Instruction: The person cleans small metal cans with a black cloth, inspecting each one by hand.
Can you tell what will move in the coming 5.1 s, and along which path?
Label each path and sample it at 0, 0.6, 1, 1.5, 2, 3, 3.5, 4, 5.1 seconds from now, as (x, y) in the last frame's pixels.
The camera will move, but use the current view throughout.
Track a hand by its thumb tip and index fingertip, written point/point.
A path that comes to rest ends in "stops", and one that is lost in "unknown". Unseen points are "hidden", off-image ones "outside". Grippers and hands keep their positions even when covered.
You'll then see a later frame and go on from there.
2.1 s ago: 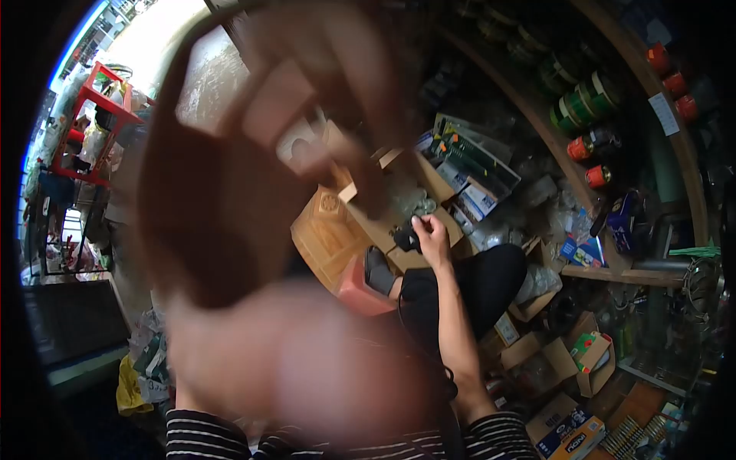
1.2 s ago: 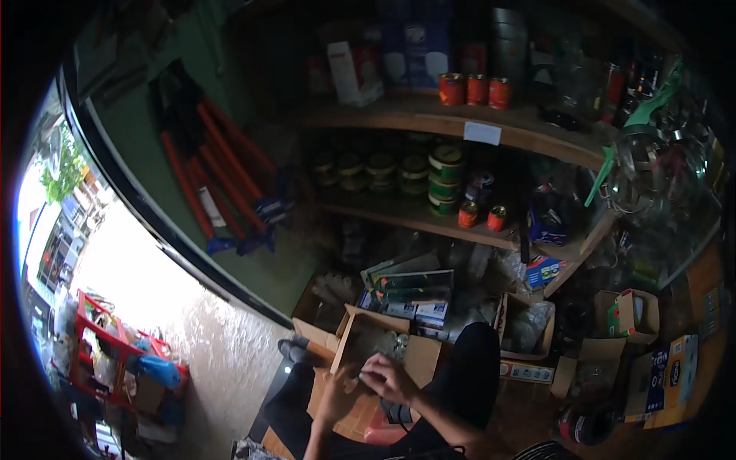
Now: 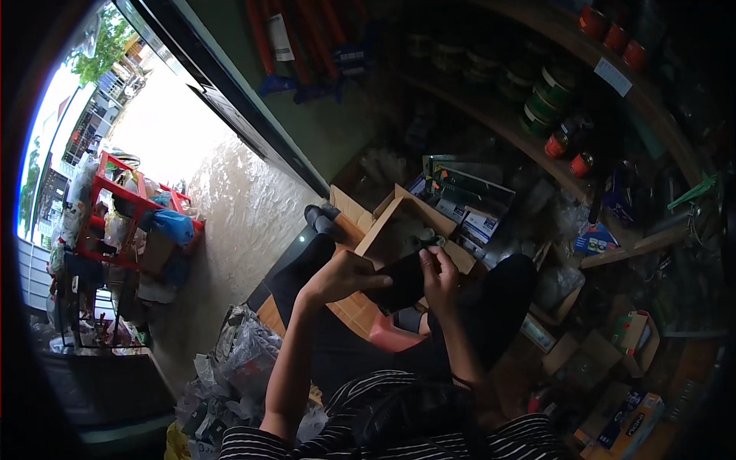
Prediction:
black cloth: (400, 282) (382, 288) (437, 268) (441, 269) (450, 268) (406, 272) (401, 287) (416, 294) (429, 287)
small orange can: (592, 22) (592, 22) (592, 22) (592, 22) (582, 18) (373, 232) (366, 247) (379, 271) (407, 265)
left hand: (387, 279)/(370, 282) (457, 317)/(451, 311) (465, 341)/(464, 333) (597, 35)/(602, 22) (585, 22)/(582, 9) (360, 240)/(366, 221) (339, 237)/(362, 232) (350, 240)/(375, 241) (422, 281)/(395, 244)
right hand: (424, 251)/(421, 254) (413, 267)/(403, 261) (420, 269)/(411, 261) (435, 265)/(427, 258) (439, 265)/(434, 257) (380, 266)/(389, 242) (373, 282)/(384, 258) (398, 281)/(406, 252) (404, 270)/(406, 249)

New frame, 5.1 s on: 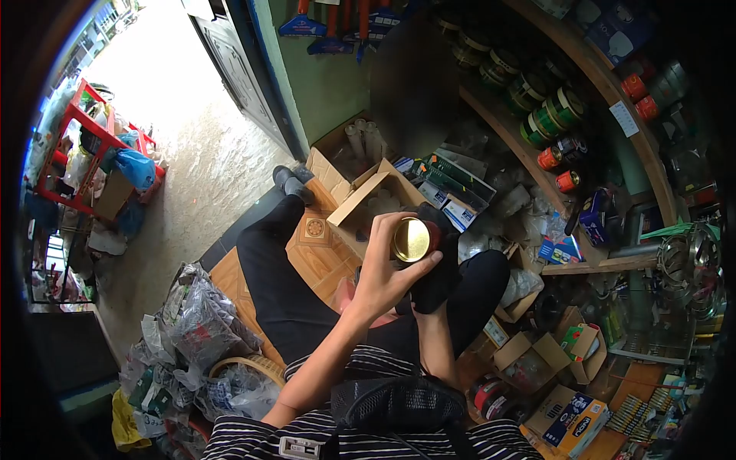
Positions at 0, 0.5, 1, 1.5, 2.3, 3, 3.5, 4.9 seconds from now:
black cloth: (439, 264) (443, 266) (414, 265) (434, 259) (413, 252) (442, 235) (444, 245) (444, 250)
small orange can: (414, 239) (423, 248) (417, 243) (411, 238) (395, 229) (428, 270) (426, 259) (411, 257)
left hand: (437, 257)/(413, 216) (449, 261)/(427, 236) (380, 223)/(412, 242) (405, 240)/(408, 218) (396, 221)/(398, 216) (439, 270)/(429, 249) (427, 250)/(430, 246) (436, 280)/(417, 232)
right hand: (417, 243)/(420, 222) (423, 252)/(424, 237) (405, 255)/(405, 238) (416, 238)/(423, 222) (400, 240)/(404, 215) (419, 241)/(420, 218) (426, 248)/(426, 224) (447, 228)/(434, 230)

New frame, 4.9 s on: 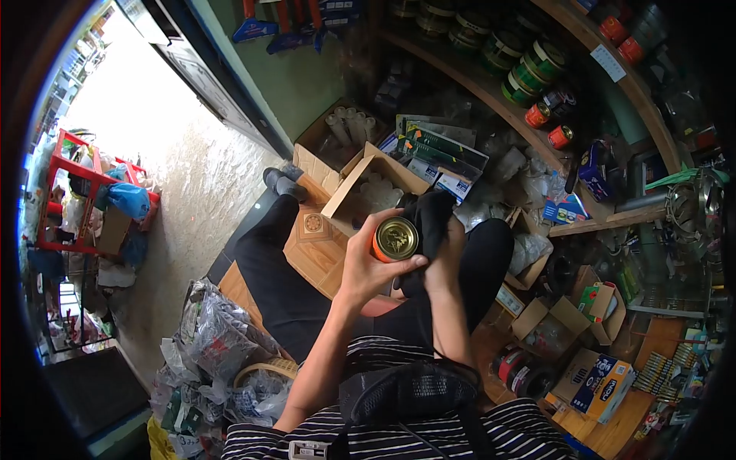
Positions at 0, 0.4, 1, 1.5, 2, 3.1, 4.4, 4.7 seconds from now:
black cloth: (430, 228) (398, 234) (419, 234) (446, 213) (392, 243) (411, 247) (420, 238) (427, 245)
small orange can: (396, 240) (375, 238) (377, 231) (378, 242) (361, 243) (378, 244) (389, 233) (397, 231)
left hand: (426, 261)/(400, 213) (404, 248)/(385, 204) (348, 218)/(375, 205) (362, 224)/(384, 220) (365, 224)/(375, 231) (356, 217)/(375, 227) (376, 212)/(396, 222) (396, 210)/(398, 213)
right hand: (429, 204)/(417, 209) (393, 258)/(394, 235) (412, 244)/(413, 223) (447, 229)/(455, 198) (403, 246)/(402, 227) (416, 258)/(416, 239) (421, 264)/(434, 238) (425, 262)/(428, 241)

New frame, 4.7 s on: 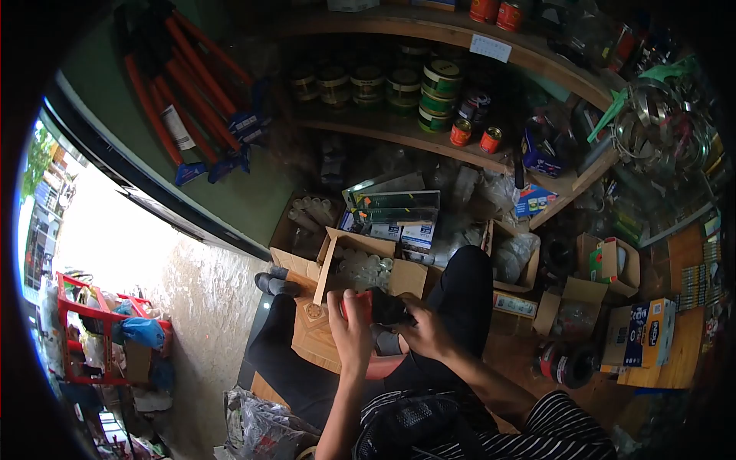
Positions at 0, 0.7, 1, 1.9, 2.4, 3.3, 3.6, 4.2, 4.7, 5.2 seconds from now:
black cloth: (389, 309) (354, 279) (375, 283) (360, 317) (286, 318) (275, 343) (329, 345) (306, 350) (312, 347) (333, 340)
small orange can: (360, 307) (373, 324) (400, 303) (407, 123) stops
small orange can: (511, 14) (511, 14) (511, 14) (511, 14) (508, 12) (431, 269) (393, 301) (345, 314) (350, 322) (389, 293)
left hand: (348, 293)/(353, 293) (362, 298)/(366, 293) (369, 286)/(372, 281) (354, 306)/(353, 319) (256, 322)/(272, 302) (285, 323)/(275, 301) (366, 340)/(337, 312) (324, 340)/(323, 336) (323, 336)/(328, 337) (359, 341)/(345, 316)
right hand: (393, 323)/(389, 306) (392, 300)/(398, 279) (395, 318)/(397, 282) (400, 119)/(406, 106) outside (459, 268)/(429, 252) (375, 322)/(380, 284) (335, 359)/(339, 306) (340, 349)/(336, 308) (377, 291)/(361, 290)

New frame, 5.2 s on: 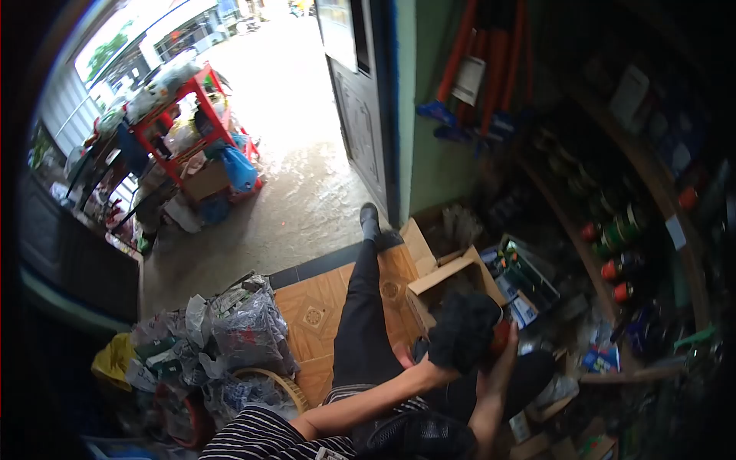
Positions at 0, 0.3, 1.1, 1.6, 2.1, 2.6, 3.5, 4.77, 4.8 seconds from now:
black cloth: (462, 331) (469, 325) (460, 324) (457, 321) (455, 319) (453, 317) (446, 320) (448, 335) (447, 334)
small orange can: (500, 333) (505, 334) (505, 329) (501, 328) (493, 336) (488, 336) (473, 326) (485, 331) (482, 330)
left hand: (480, 348)/(490, 323) (470, 352)/(481, 333) (466, 353)/(476, 327) (462, 343)/(472, 316) (454, 340)/(468, 312) (467, 333)/(477, 299) (469, 318)/(471, 308) (472, 340)/(474, 328) (470, 340)/(470, 330)
right hand: (518, 325)/(498, 315) (517, 332)/(497, 321) (522, 331)/(513, 319) (514, 332)/(508, 321) (496, 347)/(497, 326) (473, 346)/(492, 320) (468, 344)/(496, 313) (491, 348)/(508, 316) (481, 349)/(505, 315)

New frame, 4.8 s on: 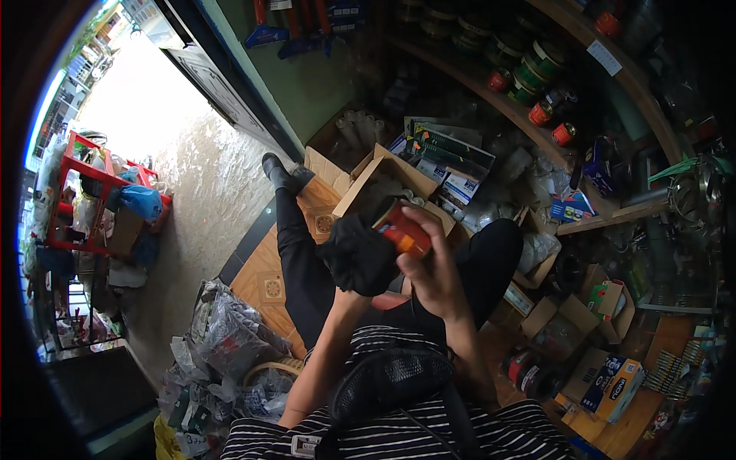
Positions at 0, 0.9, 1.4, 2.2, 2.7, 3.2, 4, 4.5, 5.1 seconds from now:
black cloth: (359, 255) (331, 252) (345, 253) (375, 257) (379, 257) (377, 252) (389, 251) (397, 246) (414, 263)
small orange can: (405, 231) (346, 251) (354, 234) hidden hidden hidden hidden (398, 232) (403, 254)
left hand: (389, 251)/(384, 239) (359, 255)/(332, 225) (353, 261)/(355, 238) (385, 252)/(391, 235) (390, 250)/(386, 227) (368, 247)/(358, 234) (372, 236)/(378, 230) (389, 248)/(378, 221) (420, 285)/(410, 245)
right hand: (395, 261)/(408, 207) (367, 264)/(364, 234) (399, 260)/(393, 236) (383, 284)/(391, 249) (398, 275)/(397, 242) (370, 293)/(384, 239) (380, 272)/(378, 245) (401, 260)/(409, 223) (435, 243)/(421, 219)

